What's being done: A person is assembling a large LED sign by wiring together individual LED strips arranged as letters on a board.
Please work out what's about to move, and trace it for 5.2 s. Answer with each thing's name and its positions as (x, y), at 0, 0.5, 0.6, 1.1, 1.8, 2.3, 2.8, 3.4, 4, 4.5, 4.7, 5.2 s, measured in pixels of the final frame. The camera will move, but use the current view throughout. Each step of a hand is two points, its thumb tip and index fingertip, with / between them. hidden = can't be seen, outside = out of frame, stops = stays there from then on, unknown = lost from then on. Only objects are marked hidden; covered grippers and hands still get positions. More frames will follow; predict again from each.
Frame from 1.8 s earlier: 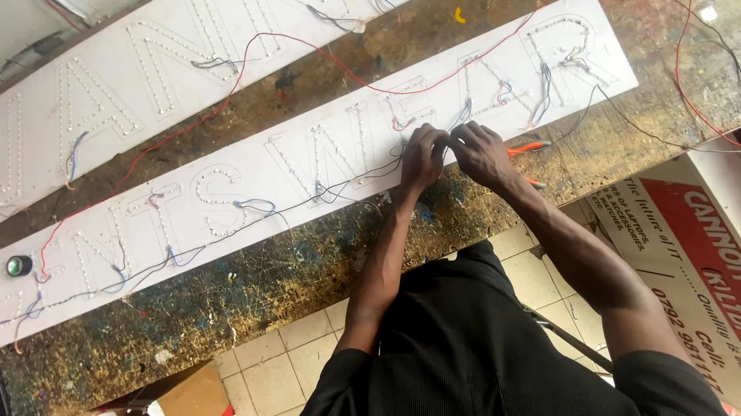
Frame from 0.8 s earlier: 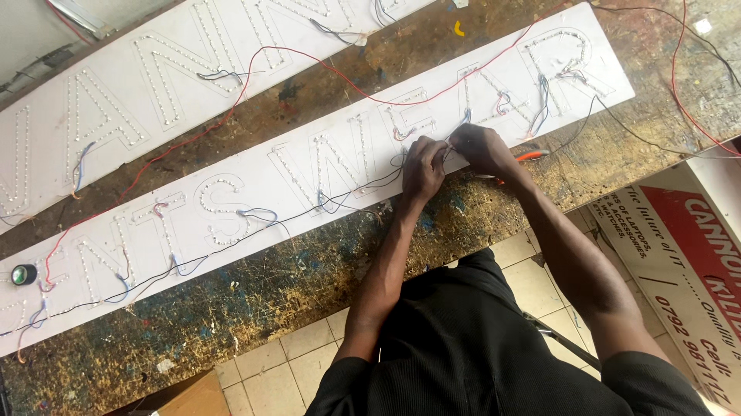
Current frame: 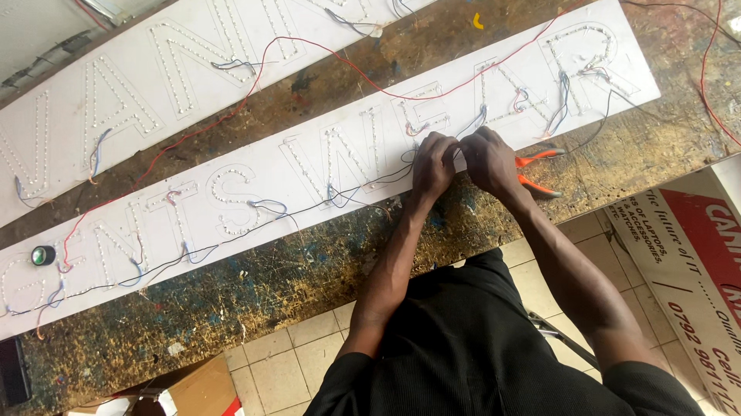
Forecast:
right hand: (462, 145)/(461, 145) (464, 161)/(467, 156) (472, 158)/(469, 131) (467, 151)/(462, 152) (479, 127)/(477, 121) (467, 150)/(459, 146) (469, 156)/(465, 149) (465, 155)/(463, 152) (460, 142)/(462, 144) (464, 137)/(468, 117) (465, 151)/(472, 122) (469, 150)/(455, 141)

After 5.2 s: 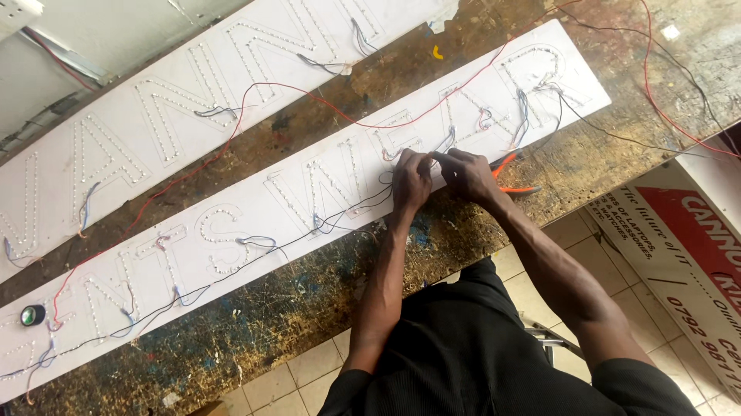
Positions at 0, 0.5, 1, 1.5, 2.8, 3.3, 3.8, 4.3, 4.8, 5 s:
long black wire: (432, 157) (433, 161) (433, 157) (432, 158) (424, 147) stops
left hand: (429, 155)/(431, 161) (428, 159)/(433, 158) (428, 155)/(433, 158) (429, 156)/(431, 161) (416, 141)/(424, 144) stops
right hand: (445, 165)/(430, 159) (444, 160)/(427, 163) (435, 162)/(431, 158) (433, 153)/(433, 152) (423, 147)/(419, 153) (431, 143)/(432, 145) (433, 142)/(432, 145) (430, 146)/(432, 148) (431, 140)/(430, 150) (429, 142)/(426, 142)

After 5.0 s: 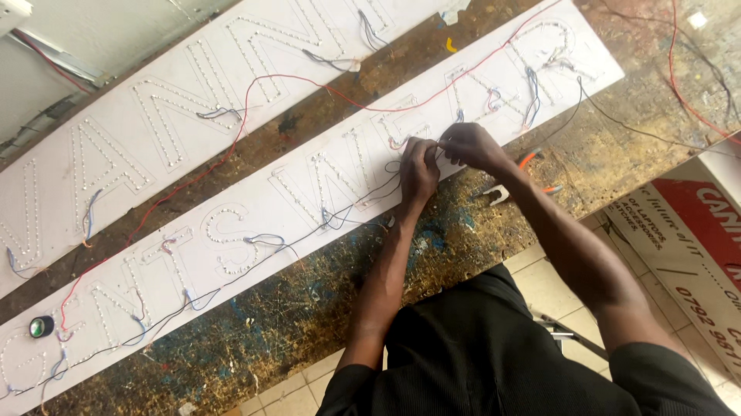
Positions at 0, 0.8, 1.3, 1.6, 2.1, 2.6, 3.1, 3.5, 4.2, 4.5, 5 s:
left hand: (430, 143)/(436, 146) (431, 143)/(437, 148) (435, 145)/(440, 148) (433, 143)/(439, 146) (440, 147)/(443, 153) (434, 144)/(439, 148) (436, 146)/(440, 152) (441, 151)/(444, 154) stops
right hand: (444, 144)/(440, 143) (444, 146)/(441, 146) (447, 149)/(442, 148) (449, 147)/(447, 149) (448, 144)/(441, 151) (445, 150)/(443, 141) (446, 147)/(442, 149) (449, 154)/(445, 158) (460, 153)/(454, 154) (460, 150)/(459, 150) (466, 145)/(462, 146)

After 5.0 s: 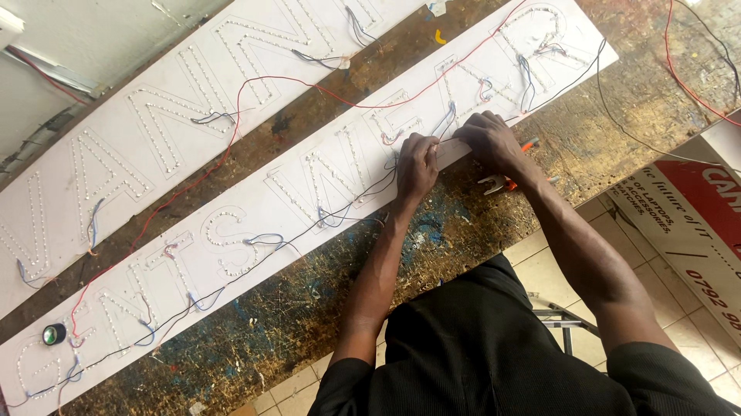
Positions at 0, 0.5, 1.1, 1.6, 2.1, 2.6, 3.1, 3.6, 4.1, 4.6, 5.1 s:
long black wire: (445, 140) (447, 139) (448, 141) (452, 141) (457, 143) (478, 139) (512, 122) (515, 124) (520, 114) (495, 108) (495, 103)
left hand: (435, 146)/(439, 143) (432, 146)/(439, 146) (439, 145)/(441, 146) (440, 149)/(440, 150) (437, 151)/(438, 150) (453, 145)/(449, 141) (508, 127)/(511, 119) (509, 131)/(511, 128) (516, 114)/(521, 109) (492, 100)/(496, 97) (495, 104)/(504, 95)
right hand: (459, 136)/(456, 138) (468, 134)/(462, 136) (467, 138)/(462, 140) (510, 110)/(501, 119) (522, 120)/(523, 93) (538, 111)/(535, 111) (522, 129)/(527, 115) (532, 120)/(531, 125) (523, 106)/(524, 108) (498, 114)/(501, 117) (502, 111)/(502, 110)

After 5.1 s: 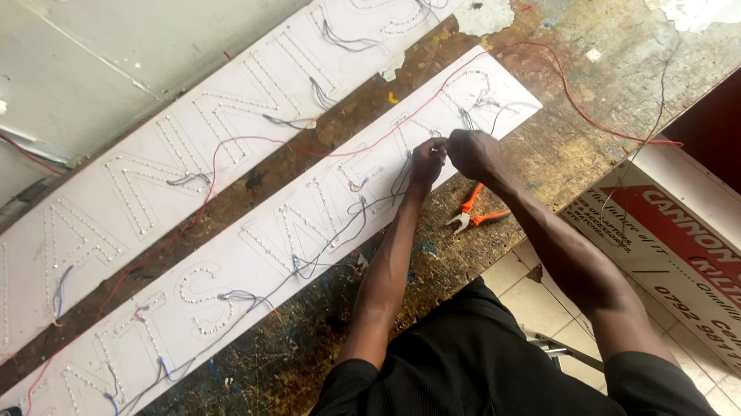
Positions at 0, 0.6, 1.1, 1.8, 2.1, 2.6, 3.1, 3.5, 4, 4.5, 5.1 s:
long black wire: (443, 147) (437, 148) (441, 152) (432, 150) (432, 142) (439, 132) (455, 132) (453, 141) (455, 151) (449, 159) (466, 151)
left hand: (444, 147)/(450, 140) (435, 136)/(443, 130) (444, 138)/(444, 130) (430, 132)/(434, 126) (432, 127)/(436, 116) (441, 132)/(450, 129) (449, 138)/(459, 142) (450, 143)/(455, 148) (450, 158)/(456, 157) (445, 160)/(440, 170) (461, 149)/(464, 149)
right hand: (450, 153)/(451, 152) (440, 156)/(436, 155) (445, 161)/(447, 163) (442, 156)/(437, 154) (436, 141)/(429, 142) (445, 126)/(443, 132) (467, 113)/(468, 116) (488, 127)/(493, 123) (499, 104)/(503, 106) (502, 108)/(512, 113) (505, 104)/(511, 105)

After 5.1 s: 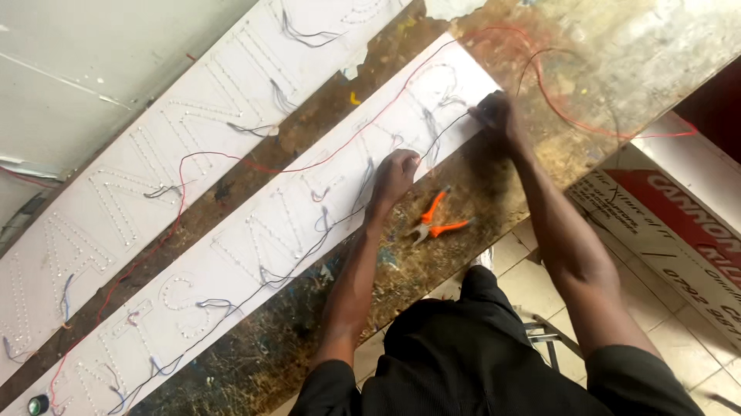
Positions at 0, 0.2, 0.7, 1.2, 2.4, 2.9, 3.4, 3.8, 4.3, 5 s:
orange-handled pliers: (432, 225) (432, 225) (432, 225) (423, 222) (459, 154) (446, 154) (446, 148) (442, 145) (438, 149) (435, 153)
left hand: (414, 157)/(419, 156) (418, 167)/(418, 164) (428, 151)/(426, 148) (425, 151)/(423, 154) (436, 151)/(432, 160) (435, 158)/(433, 164) (419, 150)/(426, 157) (411, 151)/(417, 139) (403, 145)/(404, 133) (397, 149)/(402, 143)
right hand: (468, 105)/(476, 106) (460, 115)/(468, 118) (457, 149)/(458, 148) (427, 227)/(420, 209) (465, 172)/(460, 164) (449, 167)/(448, 159) (446, 167)/(444, 153) (434, 166)/(428, 153) (427, 163)/(424, 159) (424, 163)/(430, 154)

